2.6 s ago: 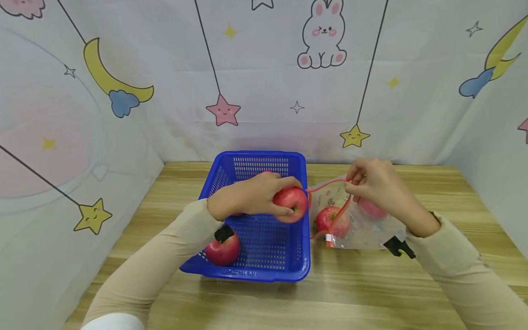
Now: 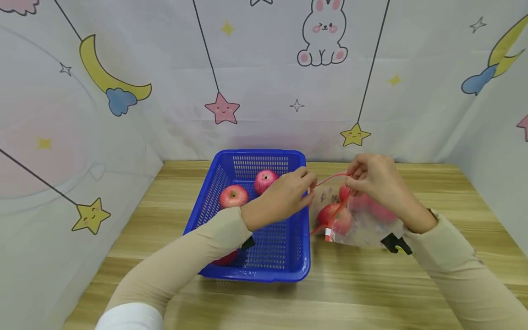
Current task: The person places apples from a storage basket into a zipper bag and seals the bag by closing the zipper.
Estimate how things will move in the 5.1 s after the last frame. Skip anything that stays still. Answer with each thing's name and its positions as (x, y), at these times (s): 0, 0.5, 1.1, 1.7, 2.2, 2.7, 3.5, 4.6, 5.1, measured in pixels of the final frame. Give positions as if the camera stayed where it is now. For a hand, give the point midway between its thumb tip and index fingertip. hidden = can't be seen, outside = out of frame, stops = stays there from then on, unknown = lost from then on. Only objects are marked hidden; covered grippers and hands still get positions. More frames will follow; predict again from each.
left hand: (308, 189) (300, 188) (282, 191) (271, 189) (263, 187) (254, 188) (245, 184) (242, 191) (240, 195)

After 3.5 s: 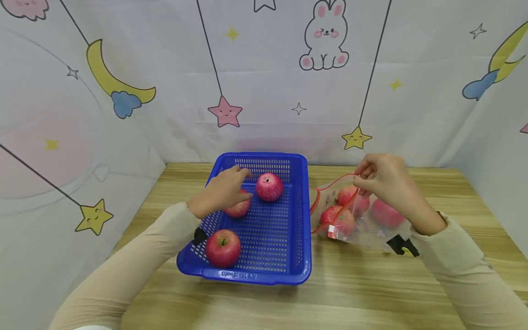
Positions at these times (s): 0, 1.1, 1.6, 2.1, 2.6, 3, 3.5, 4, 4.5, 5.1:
left hand: (247, 186) (244, 193) (242, 198) (240, 201) (240, 199) (240, 203) (242, 205) stops

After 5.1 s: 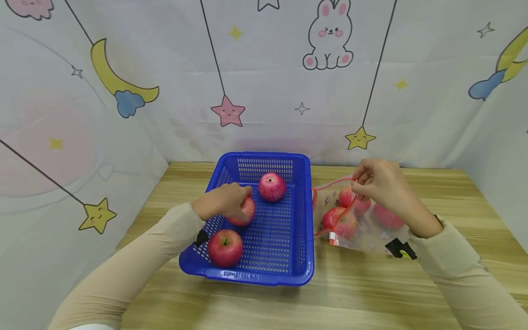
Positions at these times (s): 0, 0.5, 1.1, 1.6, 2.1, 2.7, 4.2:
red apple: (241, 211) (245, 212) (252, 212) (259, 210) (265, 208) (280, 203) (331, 199)
left hand: (244, 208) (248, 209) (255, 208) (262, 206) (268, 204) (283, 201) (332, 196)

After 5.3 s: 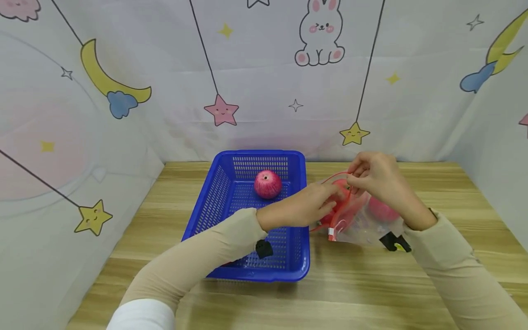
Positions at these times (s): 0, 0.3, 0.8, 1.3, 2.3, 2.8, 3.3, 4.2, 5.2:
red apple: (338, 196) (340, 197) (371, 220) stops
left hand: (334, 201) (327, 199) (315, 197) (300, 193) (272, 196) (258, 203) (251, 214) (237, 230) (227, 244)
right hand: (342, 178) (342, 178) (345, 173) (351, 168) (354, 168) (355, 168) (355, 168) (348, 175) (341, 180)

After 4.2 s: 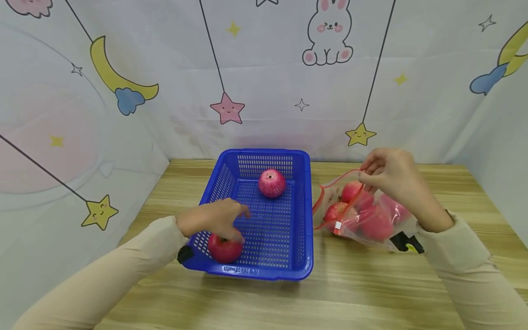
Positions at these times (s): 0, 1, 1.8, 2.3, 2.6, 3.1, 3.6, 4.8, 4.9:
red apple: (225, 245) (226, 243) (227, 243) (231, 239) (233, 237) (243, 230) (257, 222) (315, 203) (318, 203)
left hand: (241, 228) (231, 242) (228, 243) (234, 239) (238, 236) (247, 229) (260, 221) (313, 203) (315, 203)

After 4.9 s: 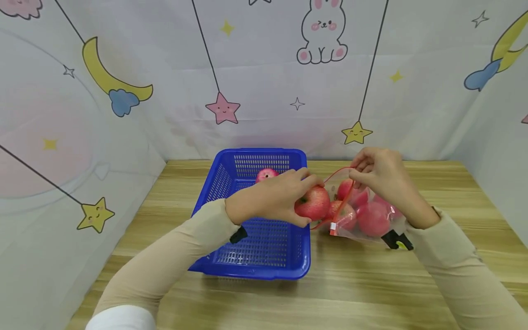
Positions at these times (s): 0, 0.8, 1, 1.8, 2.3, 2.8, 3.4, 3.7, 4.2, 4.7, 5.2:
red apple: (312, 203) (326, 197) (328, 194) (337, 188) stops
left hand: (312, 202) (326, 198) (330, 198) (308, 185) (292, 183) (277, 178) (267, 178) stops
right hand: (344, 172) (343, 172) (343, 172) (341, 172) (343, 164) (344, 161) (335, 169) (335, 171) (333, 173) stops

